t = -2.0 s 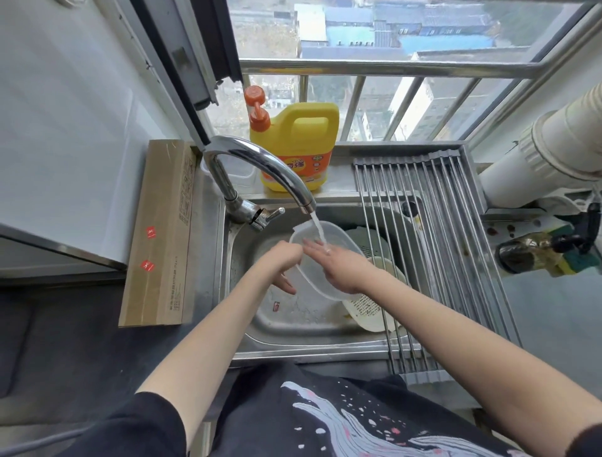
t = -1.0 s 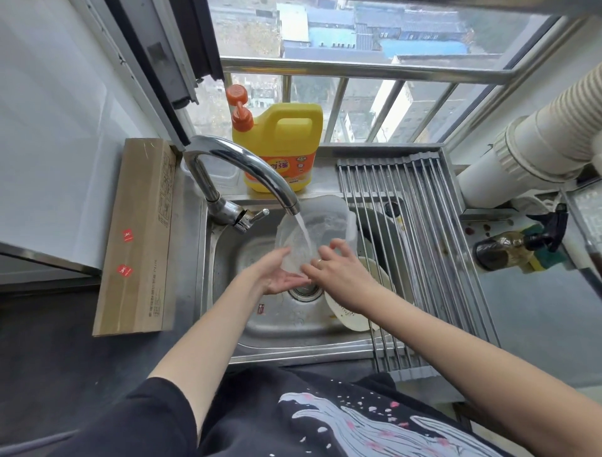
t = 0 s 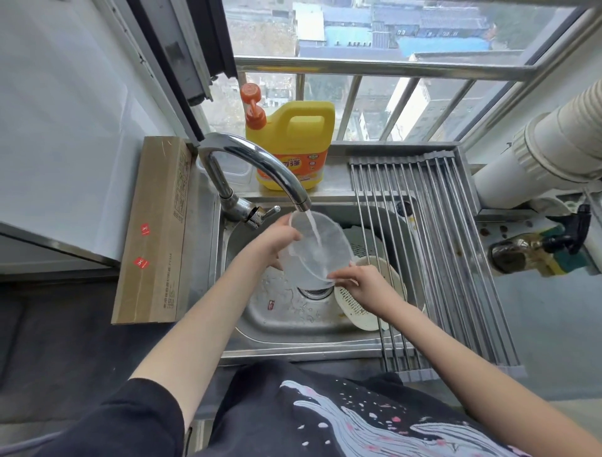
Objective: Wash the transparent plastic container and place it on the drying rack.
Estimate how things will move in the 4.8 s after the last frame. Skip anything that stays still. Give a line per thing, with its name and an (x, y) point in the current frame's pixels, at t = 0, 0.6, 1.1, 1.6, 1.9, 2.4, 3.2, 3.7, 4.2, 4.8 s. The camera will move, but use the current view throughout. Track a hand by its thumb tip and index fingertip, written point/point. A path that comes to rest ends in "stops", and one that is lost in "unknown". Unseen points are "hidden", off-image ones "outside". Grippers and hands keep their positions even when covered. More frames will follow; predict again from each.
transparent plastic container: (316, 250) (309, 242) (305, 269) (313, 281) (306, 290) (314, 310) (323, 253) (311, 268) (293, 302) (283, 302)
left hand: (296, 240)/(301, 219) (298, 274)/(303, 254) (283, 266)/(283, 243) unknown
right hand: (338, 282)/(327, 275) (365, 256)/(329, 246) (338, 258)/(339, 250) (338, 247)/(343, 247) (331, 258)/(343, 271) (344, 293)/(326, 279) (362, 251)/(350, 246) (339, 267)/(327, 259) (326, 311)/(325, 308) (318, 309)/(318, 297)

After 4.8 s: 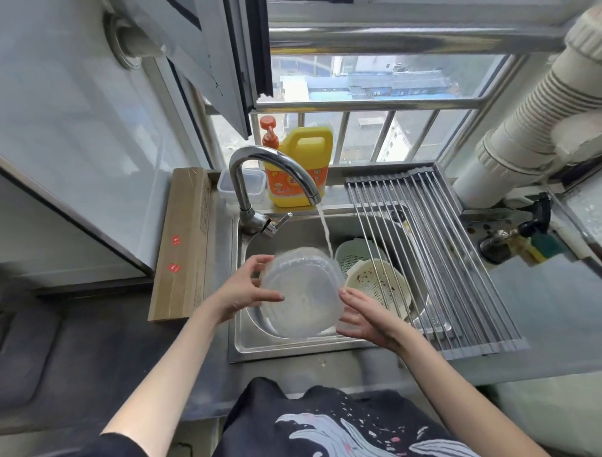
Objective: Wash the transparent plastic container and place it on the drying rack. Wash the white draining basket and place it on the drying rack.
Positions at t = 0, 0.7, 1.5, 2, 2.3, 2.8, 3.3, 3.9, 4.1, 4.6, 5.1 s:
transparent plastic container: (302, 292) (334, 281) (391, 187) stops
white draining basket: (379, 288) (379, 288) (379, 288) (379, 288) (383, 285) (325, 252) (308, 249) (323, 258) (327, 257) (321, 241) (342, 230)
left hand: (287, 300)/(278, 261) (322, 283)/(309, 246) (381, 194)/(359, 192) (351, 246)/(348, 252) (353, 275)/(353, 275) (294, 264)/(294, 257) (296, 286)/(291, 280) (308, 284)/(312, 301) (308, 284)/(314, 301) (300, 261)/(299, 259) (328, 254)/(324, 247)
right hand: (334, 293)/(332, 291) (362, 268)/(361, 271) (410, 173)/(410, 187) (425, 183)/(430, 181) (434, 227)/(434, 218) (358, 246)/(362, 238) (324, 227)/(320, 221) (317, 219)/(313, 221) (313, 223)/(315, 225) (322, 219)/(315, 208) (355, 204)/(353, 191)

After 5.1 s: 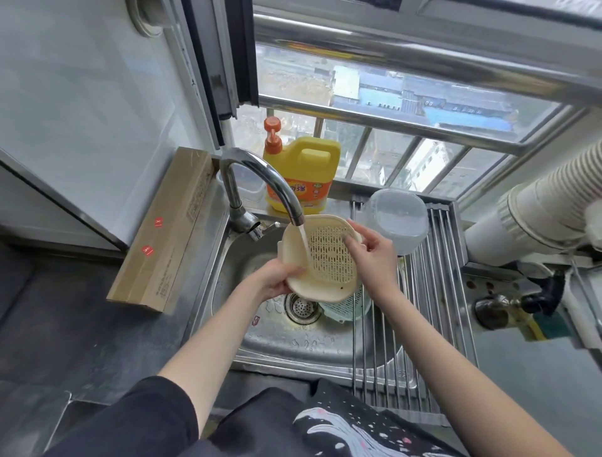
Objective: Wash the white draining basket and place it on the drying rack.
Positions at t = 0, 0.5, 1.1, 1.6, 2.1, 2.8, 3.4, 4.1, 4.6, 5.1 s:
white draining basket: (321, 258) (341, 272) (293, 264) (307, 258) (308, 271) (307, 253) (307, 264) (313, 271) (289, 269) (301, 265)
left hand: (306, 275)/(306, 266) (323, 301)/(326, 307) (280, 280)/(271, 260) (280, 290)/(277, 253) (290, 296)/(279, 265) (259, 249)/(266, 249) (266, 252)/(285, 255) (278, 264)/(298, 273) (249, 253)/(275, 257) (273, 246)/(284, 243)
right hand: (342, 234)/(344, 218) (356, 234)/(359, 240) (337, 260)/(329, 249) (313, 310)/(292, 277) (310, 292)/(307, 275) (335, 267)/(319, 263) (322, 286)/(319, 280) (344, 243)/(323, 250) (308, 229)/(298, 244) (318, 255)/(308, 260)

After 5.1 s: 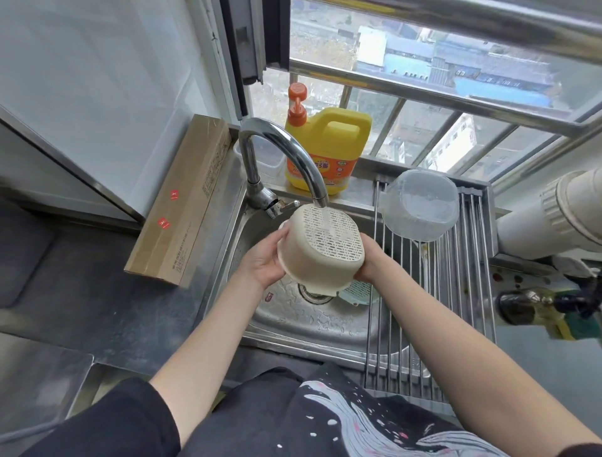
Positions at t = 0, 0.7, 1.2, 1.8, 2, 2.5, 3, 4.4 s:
white draining basket: (321, 249) (330, 248) (328, 236) (327, 240) (330, 255) (315, 244) (312, 258) (322, 241)
left hand: (291, 226)/(303, 223) (308, 205)/(325, 207) (316, 208)/(328, 213) (265, 204)/(308, 235) (300, 219)/(316, 227) (299, 302)/(314, 276) (282, 228)/(313, 239) (317, 275)/(349, 258)
right hand: (337, 237)/(326, 242) (330, 259)/(316, 263) (333, 256)/(321, 258) (346, 230)/(337, 219) (355, 234)/(343, 223) (339, 212)/(313, 224) (333, 221)/(319, 217) (354, 218)/(347, 219)

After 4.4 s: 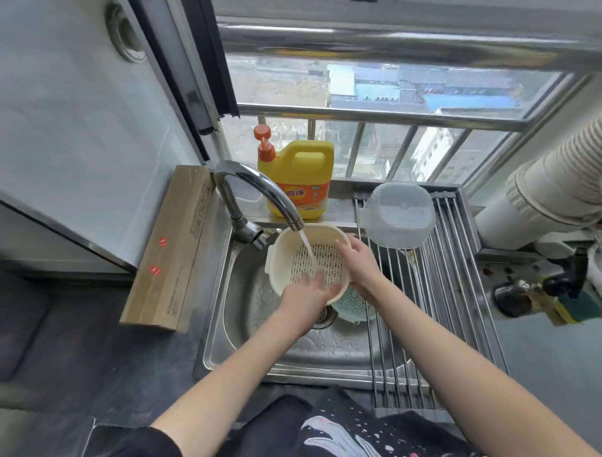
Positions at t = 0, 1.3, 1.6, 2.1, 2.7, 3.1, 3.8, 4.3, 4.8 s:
white draining basket: (309, 263) (308, 255) (315, 247) (320, 245) (325, 278) (322, 281) (330, 277) (329, 270) (301, 306)
left hand: (309, 297)/(338, 276) (297, 259)/(277, 253) (303, 259)/(283, 248) (302, 262)/(291, 250) (298, 271)/(300, 289) (297, 250)/(298, 284) (314, 278)/(309, 281) (299, 246)/(293, 259) (267, 308)/(277, 273)
right hand: (334, 236)/(329, 238) (325, 288)/(311, 261) (318, 298)/(300, 270) (332, 284)/(316, 273) (373, 250)/(356, 256) (352, 270)/(349, 278) (349, 252)/(357, 253) (362, 266)/(362, 280) (343, 308)/(328, 321)

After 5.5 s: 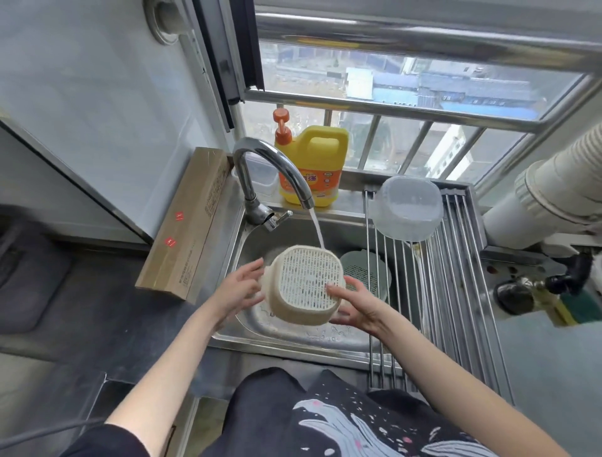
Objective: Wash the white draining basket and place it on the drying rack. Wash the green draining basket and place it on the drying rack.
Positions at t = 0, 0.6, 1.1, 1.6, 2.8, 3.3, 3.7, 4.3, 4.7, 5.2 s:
white draining basket: (304, 285) (316, 278) (407, 274) (423, 268) stops
green draining basket: (365, 273) (365, 273) (365, 273) (365, 273) (317, 224) (239, 198) (252, 191) (264, 206) (248, 238) (232, 237)
left hand: (261, 291)/(265, 262) (277, 271)/(282, 284) (284, 295)/(284, 300) (327, 292)/(326, 295) (278, 287)/(281, 278) (265, 260)/(263, 238) (284, 253)/(289, 247) (296, 260)/(303, 265) (289, 271)/(291, 282) (279, 245)/(276, 256)
right hand: (322, 293)/(336, 278) (329, 284)/(353, 255) (432, 280)/(440, 269) (451, 267)/(451, 260) (389, 264)/(387, 246) (330, 241)/(328, 241) (347, 232)/(345, 228) (354, 224)/(357, 215) (367, 254)/(365, 266) (350, 269)/(345, 270)

